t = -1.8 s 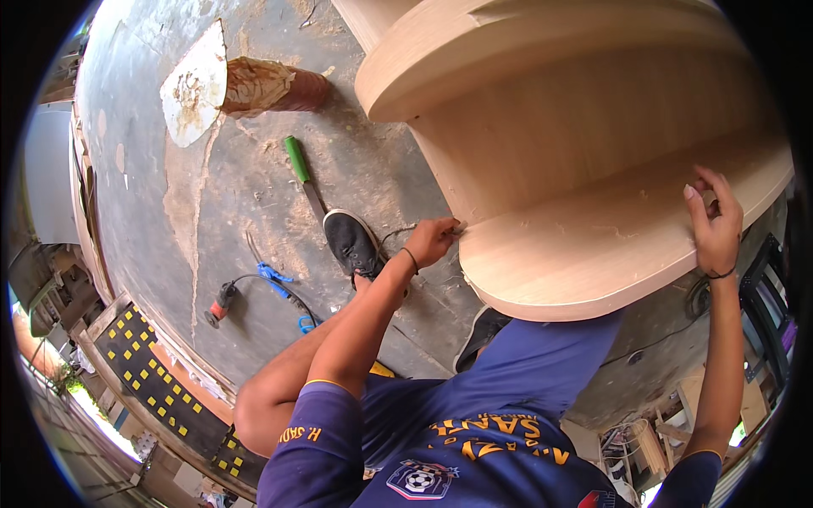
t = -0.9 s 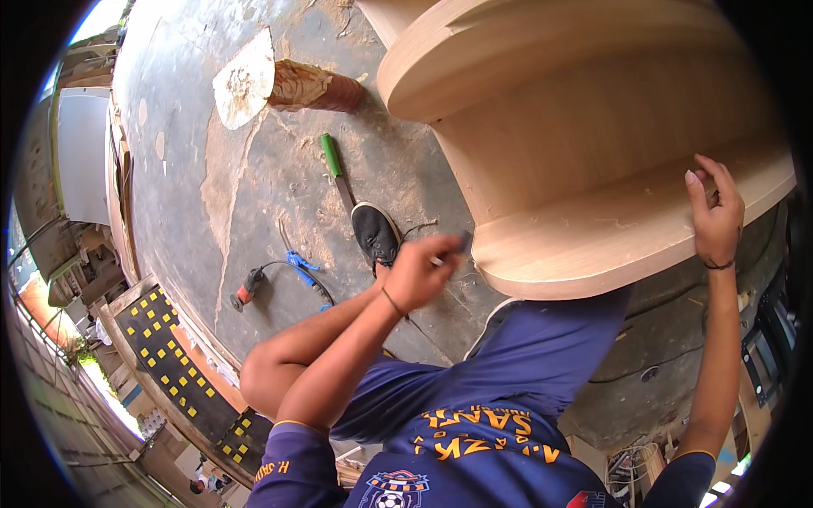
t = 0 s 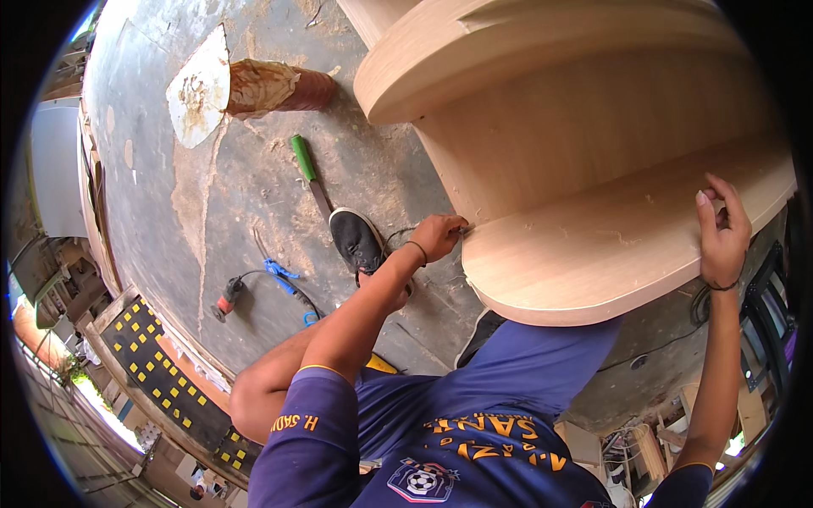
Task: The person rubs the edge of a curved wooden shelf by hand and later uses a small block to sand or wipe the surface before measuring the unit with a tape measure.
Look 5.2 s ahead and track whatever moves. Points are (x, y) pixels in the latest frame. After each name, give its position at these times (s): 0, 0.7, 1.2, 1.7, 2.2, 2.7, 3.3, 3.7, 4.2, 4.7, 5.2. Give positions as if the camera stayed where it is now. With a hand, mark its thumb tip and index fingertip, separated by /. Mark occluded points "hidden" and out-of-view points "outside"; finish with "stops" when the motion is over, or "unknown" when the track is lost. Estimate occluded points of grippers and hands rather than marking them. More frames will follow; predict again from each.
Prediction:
small metal scraper blade: (465, 230) (425, 252) (455, 246) (462, 229) (461, 234) (465, 225) (465, 239) (451, 231) (466, 232) (452, 230) (466, 233)
left hand: (457, 234)/(465, 227) (421, 243)/(421, 233) (457, 244)/(450, 247) (461, 238)/(462, 223) (460, 245)/(464, 231) (457, 235)/(465, 220) (457, 246)/(467, 235) (442, 234)/(449, 222) (459, 236)/(468, 226) (445, 236)/(450, 224) (457, 235)/(468, 229)

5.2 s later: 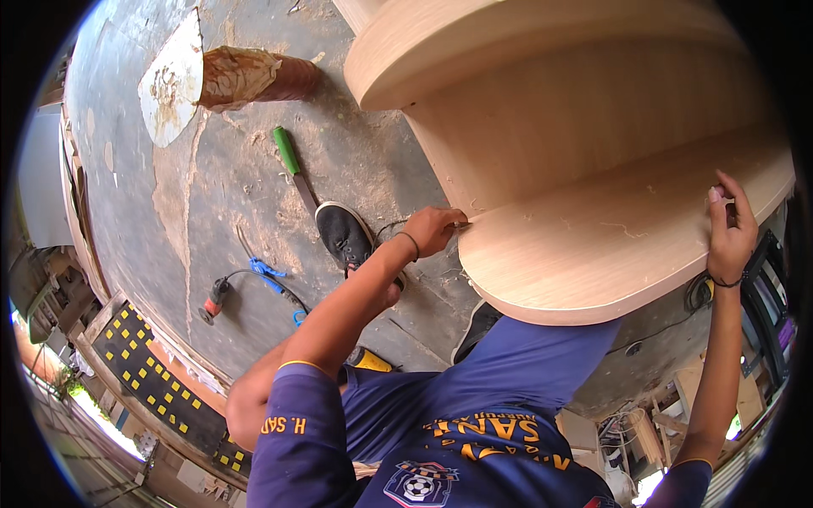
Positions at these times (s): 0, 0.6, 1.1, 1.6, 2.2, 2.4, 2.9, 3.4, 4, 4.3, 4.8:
small metal scraper blade: (461, 225) (464, 223) (469, 223) (460, 246) (462, 222) (459, 228) (450, 247) (466, 221) (451, 220) (465, 223) (463, 223)
left hand: (452, 227)/(464, 220) (452, 225)/(462, 215) (457, 226)/(470, 219) (452, 259)/(456, 244) (459, 228)/(461, 216) (456, 238)/(459, 227) (448, 260)/(444, 241) (457, 225)/(465, 214) (447, 229)/(455, 217) (455, 224)/(465, 215) (449, 224)/(462, 218)

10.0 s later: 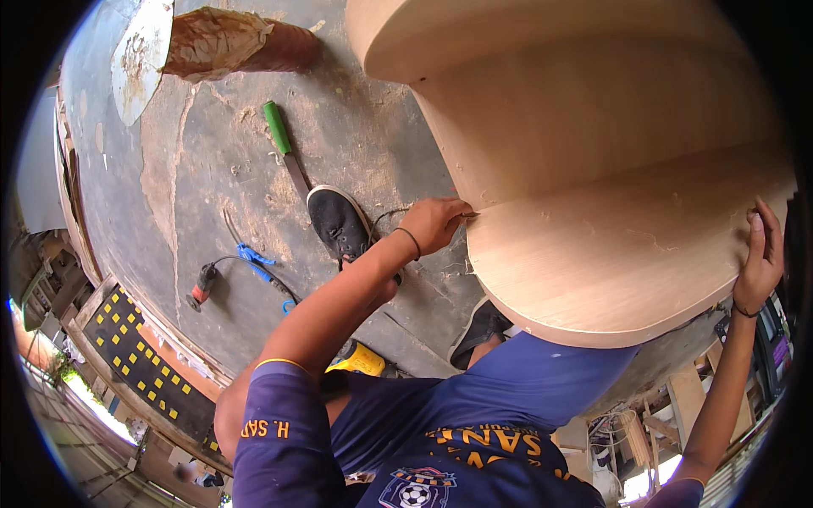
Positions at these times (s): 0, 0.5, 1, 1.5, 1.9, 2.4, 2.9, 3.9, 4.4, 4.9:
small metal scraper blade: (469, 215) (468, 217) (467, 223) (471, 216) (464, 211) (468, 215) (470, 254) (479, 268) (470, 212) (483, 296)
left hand: (460, 222)/(468, 213) (461, 224)/(468, 216) (463, 227)/(468, 219) (463, 218)/(469, 211) (457, 216)/(462, 209) (461, 215)/(467, 209) (465, 263)/(475, 253) (466, 269)/(477, 256) (463, 217)/(468, 206) (467, 298)/(481, 280)

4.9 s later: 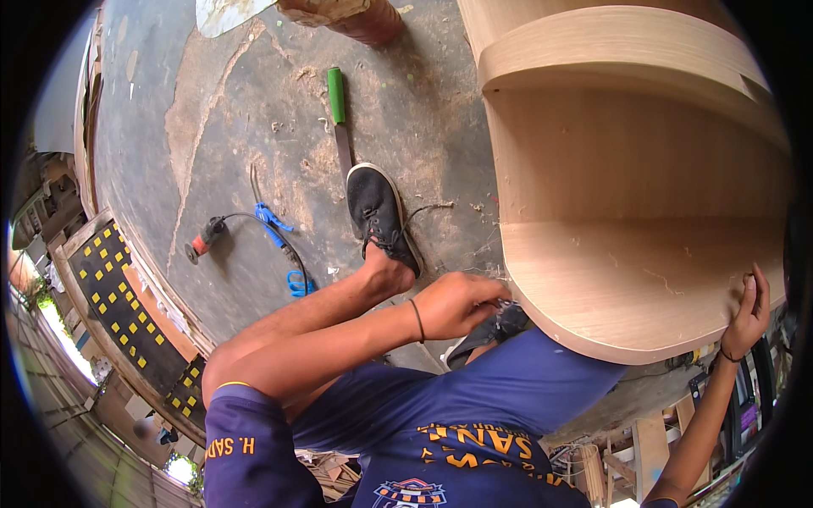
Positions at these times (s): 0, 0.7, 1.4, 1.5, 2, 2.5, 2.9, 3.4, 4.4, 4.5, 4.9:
small metal scraper blade: (507, 302) (512, 270) (509, 261) (503, 232) (498, 239) (497, 238) (489, 254) (529, 304) (495, 250) (500, 251) (578, 362)
left hand: (490, 301)/(508, 287) (500, 277)/(516, 271) (494, 258)/(507, 252) (492, 242)/(499, 233) (487, 244)/(499, 237) (487, 246)/(497, 238) (488, 269)/(494, 254) (509, 293)/(517, 280) (483, 258)/(483, 246) (491, 261)/(491, 249) (542, 362)/(565, 352)

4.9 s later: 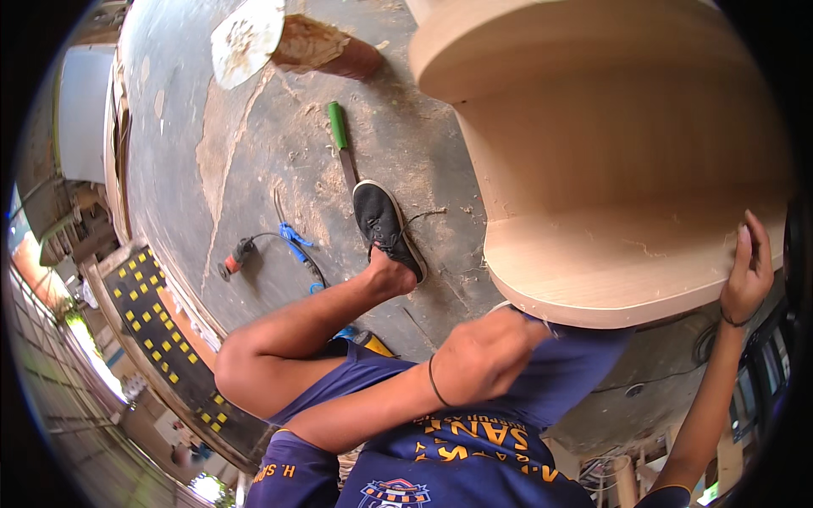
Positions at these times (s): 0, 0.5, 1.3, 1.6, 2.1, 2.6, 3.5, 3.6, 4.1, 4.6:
small metal scraper blade: (549, 330) (484, 241) (486, 253) (474, 230) (469, 226) (522, 289) (490, 265) (491, 266) (494, 268) (498, 271)
left hand: (513, 333)/(532, 319) (482, 253)/(482, 242) (484, 260)/(490, 248) (468, 245)/(476, 233) (466, 243)/(472, 231) (494, 279)/(506, 269) (488, 276)/(489, 264) (519, 294)/(522, 277) (504, 286)/(508, 272) (492, 286)/(497, 273)
right hand: (746, 231)/(748, 212) (749, 224)/(748, 208) (747, 222)/(747, 206) (747, 223)/(747, 207) (747, 226)/(747, 210) (747, 227)/(749, 209) (744, 216)/(746, 201) stops

